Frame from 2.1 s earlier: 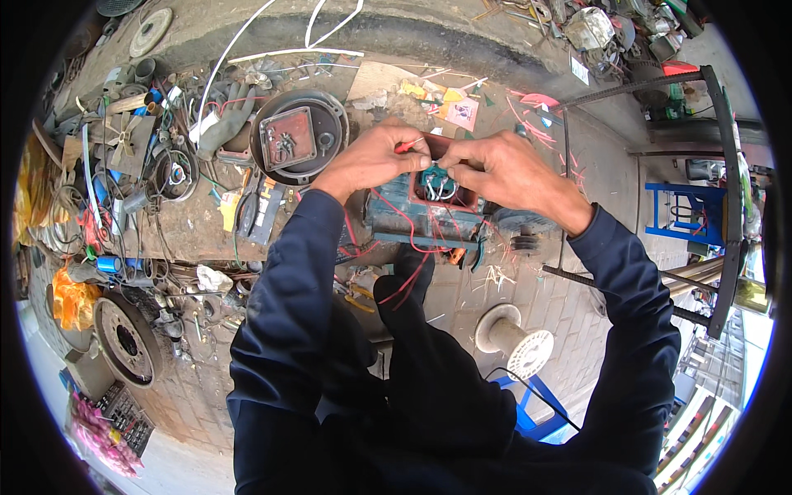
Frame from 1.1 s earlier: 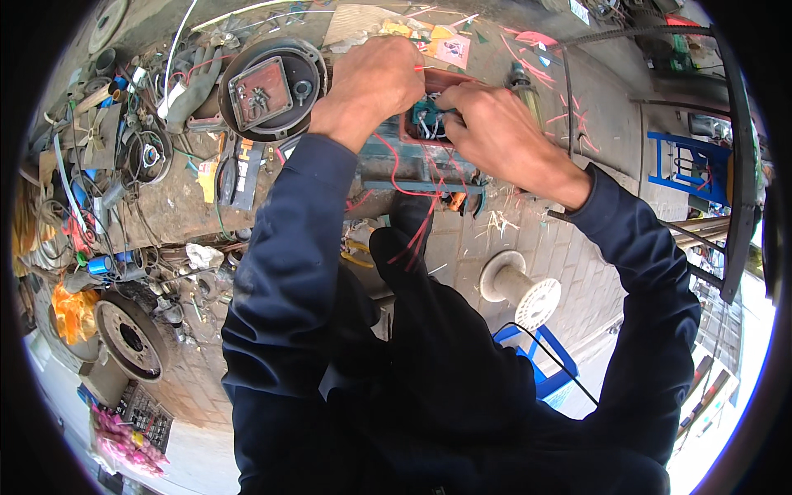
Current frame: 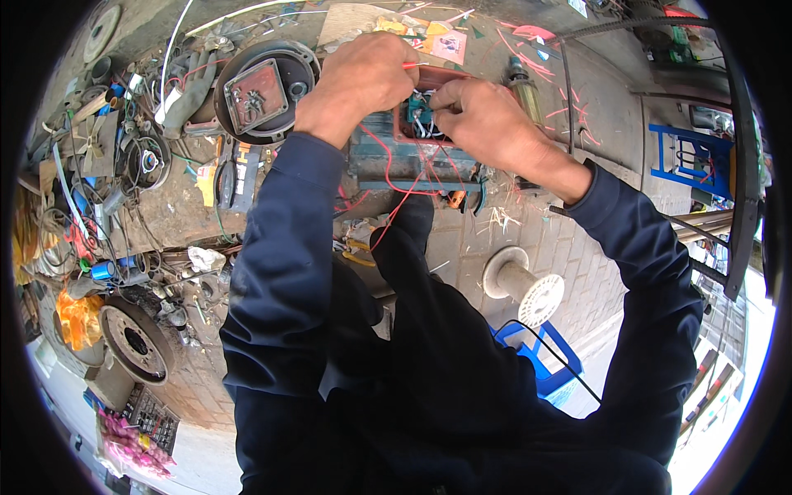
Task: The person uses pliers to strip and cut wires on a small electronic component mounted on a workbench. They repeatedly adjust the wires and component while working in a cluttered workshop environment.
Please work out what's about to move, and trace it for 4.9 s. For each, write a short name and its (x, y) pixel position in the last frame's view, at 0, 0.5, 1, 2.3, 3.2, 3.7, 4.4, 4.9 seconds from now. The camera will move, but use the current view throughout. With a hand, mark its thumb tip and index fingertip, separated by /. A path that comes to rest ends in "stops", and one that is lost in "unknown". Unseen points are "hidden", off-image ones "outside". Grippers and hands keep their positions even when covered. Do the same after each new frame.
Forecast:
thin red lead wires: (389, 163) (388, 163) (394, 157) (392, 160) (384, 162) (386, 167) (383, 173) (400, 175)
left hand: (398, 77)/(403, 77) (400, 76)/(403, 73) (409, 75)/(408, 70) (408, 76)/(402, 79) (405, 80)/(407, 78) (406, 81)/(404, 78) (405, 82)/(402, 85) (417, 84)/(412, 79)
right hand: (444, 113)/(440, 105) (434, 115)/(423, 110) (451, 99)/(430, 95) (437, 71)/(447, 68) (441, 70)/(450, 67) (438, 66)/(452, 63) (440, 54)/(448, 46) (441, 94)/(437, 81)

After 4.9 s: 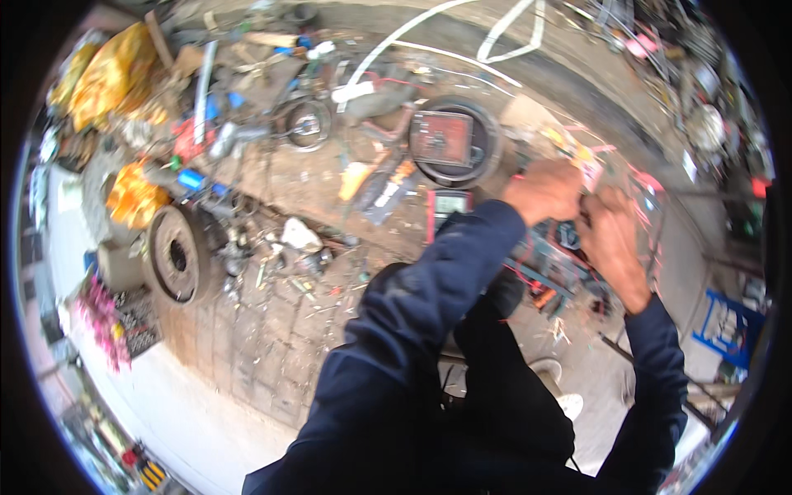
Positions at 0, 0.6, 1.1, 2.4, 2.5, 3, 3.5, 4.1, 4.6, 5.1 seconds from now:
teal-handled pliers: (558, 302) (558, 302) (558, 302) (558, 302) (558, 302) (552, 302) (549, 289) (553, 288) (621, 379) (607, 328)
thin red lead wires: (520, 262) (520, 258) (521, 254) (535, 272) (532, 268) (535, 268) (535, 268) (535, 268) (535, 268) (538, 258)
left hand: (568, 201)/(564, 194) (569, 203)/(568, 195) (560, 198)/(555, 194) (553, 192)/(557, 189) (557, 192)/(559, 193) (538, 186)/(539, 178) (426, 152)/(414, 127) (455, 184)/(458, 167) (560, 210)/(576, 198) (580, 210)/(580, 205)
right hand: (582, 217)/(583, 206) (582, 215)/(584, 202) (575, 216)/(579, 207) (567, 208)/(572, 199) (599, 209)/(607, 195) (532, 307)/(556, 304) (524, 289)/(555, 293) (547, 285)/(545, 290) (601, 379)/(601, 370) (597, 341)/(588, 337)

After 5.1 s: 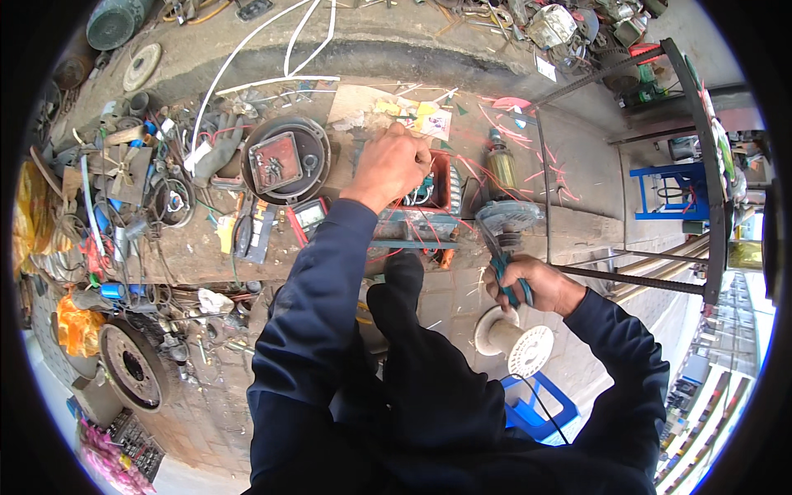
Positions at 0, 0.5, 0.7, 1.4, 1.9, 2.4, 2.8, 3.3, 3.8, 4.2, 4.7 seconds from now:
teal-handled pliers: (499, 259) (489, 178) (485, 159) (472, 161) (475, 165) (478, 173) (474, 181) (476, 163) (478, 177) (470, 156) (480, 178)
right hand: (501, 275)/(492, 275) (502, 184)/(497, 168) (506, 166)/(495, 150) (498, 156)/(482, 132) (494, 159)/(492, 147) (498, 188)/(489, 162) (503, 198)/(493, 173) (502, 171)/(482, 147) (501, 194)/(494, 170) (495, 162)/(476, 141) (498, 193)/(492, 168)

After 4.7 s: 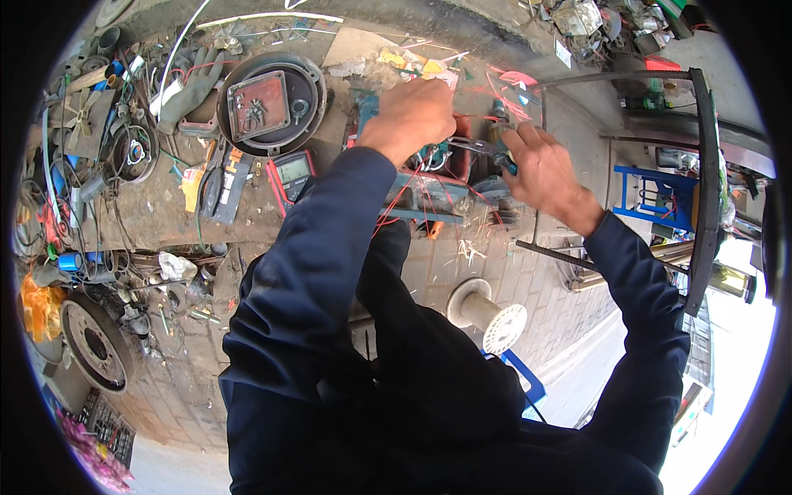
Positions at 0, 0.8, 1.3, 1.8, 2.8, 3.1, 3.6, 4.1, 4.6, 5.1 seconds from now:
teal-handled pliers: (494, 151) (492, 161) (486, 130) (491, 149) (486, 128) (492, 138) (495, 132) (479, 132) (482, 124) (480, 117)
thin red lead wires: (397, 198) (400, 199) (396, 203) (397, 206) (396, 204) (394, 201) (391, 198) (392, 227) (388, 217) (387, 221)
right hand: (510, 170)/(509, 143) (507, 177)/(510, 154) (505, 138)/(494, 113) (508, 170)/(505, 141) (510, 134)/(494, 110) (513, 152)/(503, 125) (514, 148)/(507, 116) (500, 140)/(496, 114) (506, 134)/(494, 108) (505, 112)/(488, 96)

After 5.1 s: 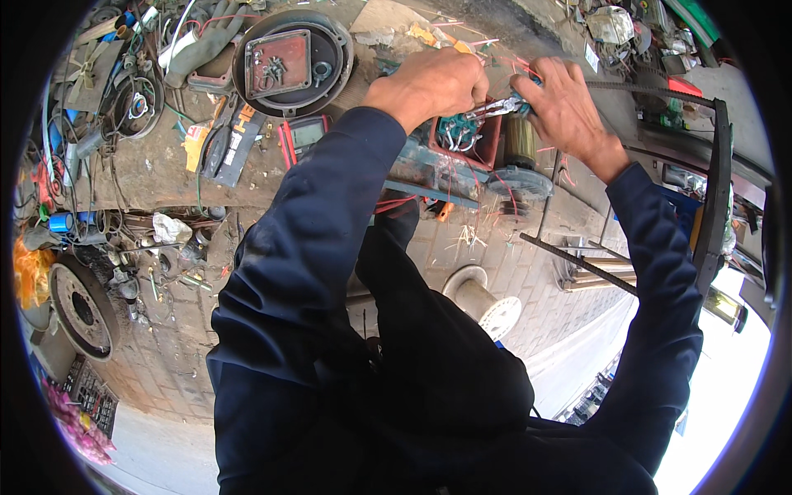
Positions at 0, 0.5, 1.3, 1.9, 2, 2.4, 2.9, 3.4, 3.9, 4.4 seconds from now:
teal-handled pliers: (510, 105) (513, 115) (508, 108) (498, 137) (496, 143) (510, 115) (510, 119) (504, 141) (509, 122) (509, 127)
thin red lead wires: (402, 198) (402, 151) (401, 155) (402, 164) (394, 164) stops
right hand: (535, 105)/(522, 86) (536, 126)/(530, 104) (537, 111)/(526, 96) (527, 168)/(529, 143) (519, 176)/(526, 152) (537, 125)/(531, 107) (532, 140)/(528, 111) (518, 167)/(529, 146) (526, 139)/(526, 114) (527, 146)/(528, 119)

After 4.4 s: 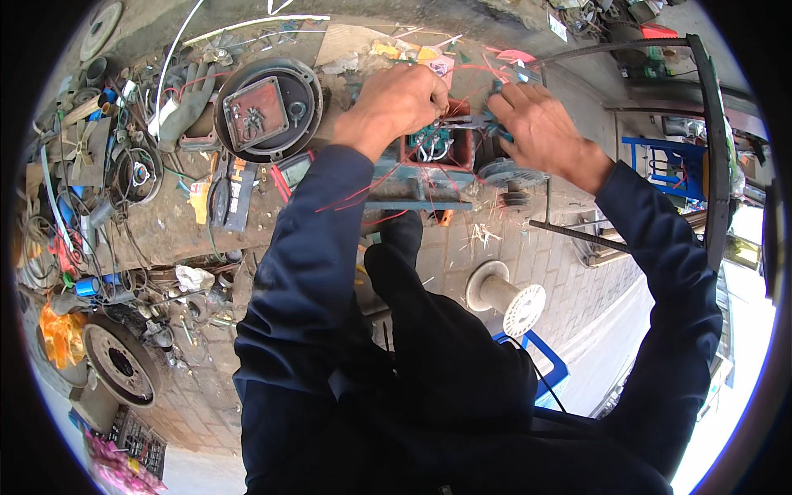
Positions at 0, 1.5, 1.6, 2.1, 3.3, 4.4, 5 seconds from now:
teal-handled pliers: (483, 123) (477, 113) (477, 113) (477, 112) (476, 139) (478, 115) (476, 114)
thin red lead wires: (376, 183) (377, 185) (377, 185) (375, 187) (370, 160) (361, 184) (357, 184)
right hand: (505, 136)/(499, 110) (501, 121)/(491, 96) (501, 121)/(491, 96) (497, 119)/(488, 94) (494, 164)/(501, 144) (499, 129)/(491, 100) (496, 127)/(490, 96)

